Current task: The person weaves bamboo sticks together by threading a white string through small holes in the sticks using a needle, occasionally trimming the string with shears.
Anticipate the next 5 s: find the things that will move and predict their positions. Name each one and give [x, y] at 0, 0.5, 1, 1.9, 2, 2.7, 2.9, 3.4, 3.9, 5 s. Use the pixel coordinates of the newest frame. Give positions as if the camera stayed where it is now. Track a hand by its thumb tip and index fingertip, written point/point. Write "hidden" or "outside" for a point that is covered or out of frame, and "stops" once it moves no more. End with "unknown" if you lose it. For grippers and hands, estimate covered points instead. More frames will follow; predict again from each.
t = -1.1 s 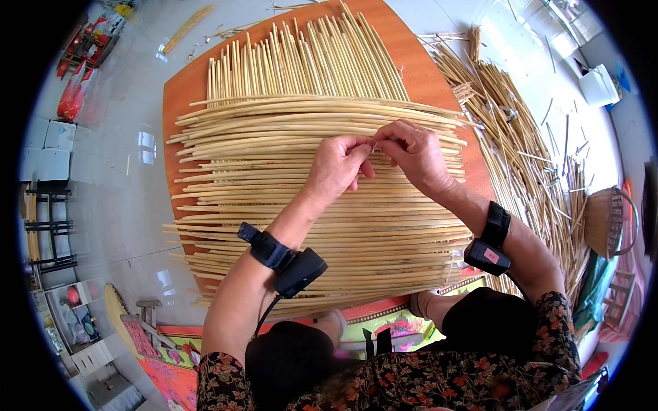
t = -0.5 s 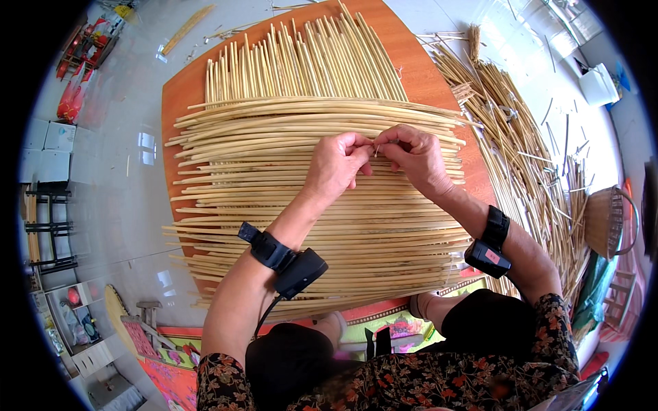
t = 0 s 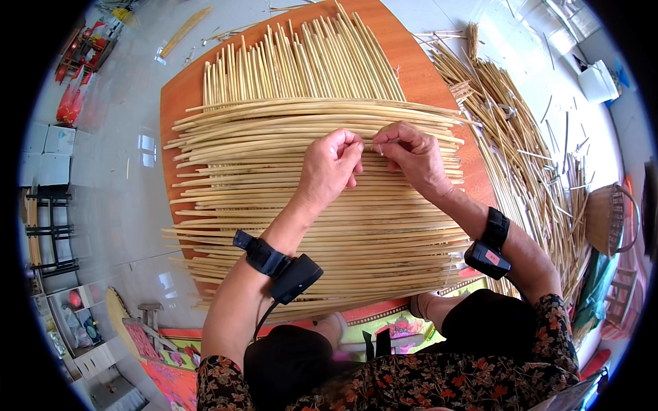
metal needle: [380, 150] [394, 154] [382, 148] hidden hidden hidden hidden [378, 147] [381, 144] [373, 138]
left hand: [362, 146]/[364, 151] [326, 158]/[327, 159] [355, 140]/[356, 146] [350, 145]/[351, 150] [351, 146]/[351, 151] [362, 137]/[359, 138] [361, 130]/[363, 130] [369, 155]/[369, 146] [369, 151]/[367, 147] [370, 143]/[371, 140]
right hand: [380, 147]/[377, 145] [400, 148]/[401, 147] [382, 143]/[381, 145] [381, 139]/[378, 143] [380, 139]/[377, 144] [371, 150]/[369, 147] [371, 157]/[368, 158] [377, 148]/[375, 151] [379, 149]/[374, 146] [382, 144]/[377, 136]

